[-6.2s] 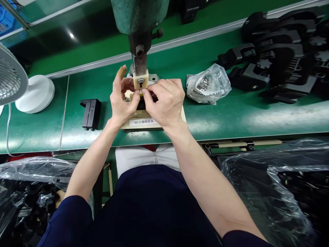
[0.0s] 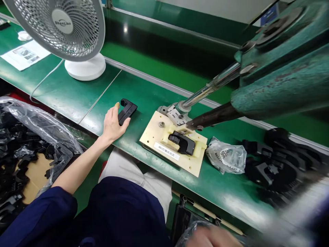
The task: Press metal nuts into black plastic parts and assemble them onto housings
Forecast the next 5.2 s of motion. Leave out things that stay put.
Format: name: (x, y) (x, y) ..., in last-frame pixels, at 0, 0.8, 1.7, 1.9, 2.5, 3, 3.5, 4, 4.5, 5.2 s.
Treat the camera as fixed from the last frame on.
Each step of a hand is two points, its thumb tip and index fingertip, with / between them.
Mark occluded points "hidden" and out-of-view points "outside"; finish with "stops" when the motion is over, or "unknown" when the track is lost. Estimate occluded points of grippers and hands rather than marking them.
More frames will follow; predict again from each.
black plastic housing: (126, 112) (122, 118) (127, 188) (129, 185) (120, 198) (118, 201) (119, 202) (116, 201) (118, 190) (115, 201)
black plastic clamp part: (182, 143) (182, 143) hidden hidden (146, 209) (150, 211) (127, 204) (126, 191) (119, 206) (126, 202)
left hand: (129, 116)/(120, 101) (125, 121)/(122, 112) (122, 185)/(138, 177) (130, 189)/(135, 168) (124, 196)/(126, 188) (123, 194)/(125, 192) (130, 190)/(125, 197) (125, 183)/(124, 192) (127, 184)/(119, 183) (124, 193)/(121, 197)

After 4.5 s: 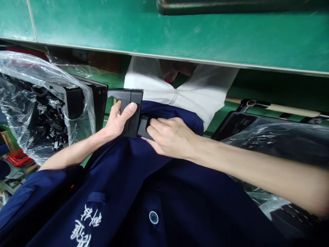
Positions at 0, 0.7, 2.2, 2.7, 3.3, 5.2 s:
black plastic housing: (131, 112) (132, 124) (131, 120) (130, 110) (129, 114) (166, 122)
black plastic clamp part: (145, 127) (152, 122) (149, 116) (143, 120) (148, 105) (187, 137)
left hand: (137, 100)/(134, 105) (139, 113)/(143, 118) (142, 104)/(142, 117) (138, 95)/(134, 108) (133, 96)/(136, 110) unknown
right hand: (148, 131)/(153, 129) (147, 129)/(157, 126) (159, 118)/(160, 123) (145, 123)/(152, 124) (141, 112)/(149, 109) (179, 149)/(176, 126)

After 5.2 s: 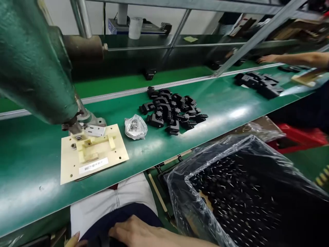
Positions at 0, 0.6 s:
black plastic housing: (95, 242) (136, 85)
black plastic clamp part: (114, 242) (147, 78)
right hand: outside/(105, 237) (142, 85)/(139, 93)

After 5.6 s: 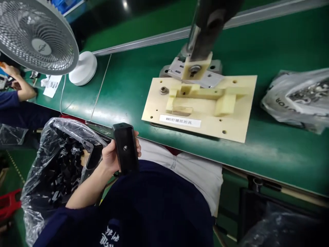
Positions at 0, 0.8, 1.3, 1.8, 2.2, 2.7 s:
black plastic housing: (126, 148) (117, 114) (117, 133) (117, 160) (128, 174) (125, 188)
black plastic clamp part: hidden hidden hidden (325, 227) (158, 200) (141, 189)
left hand: (114, 139)/(135, 134) (114, 109)/(128, 107) unknown

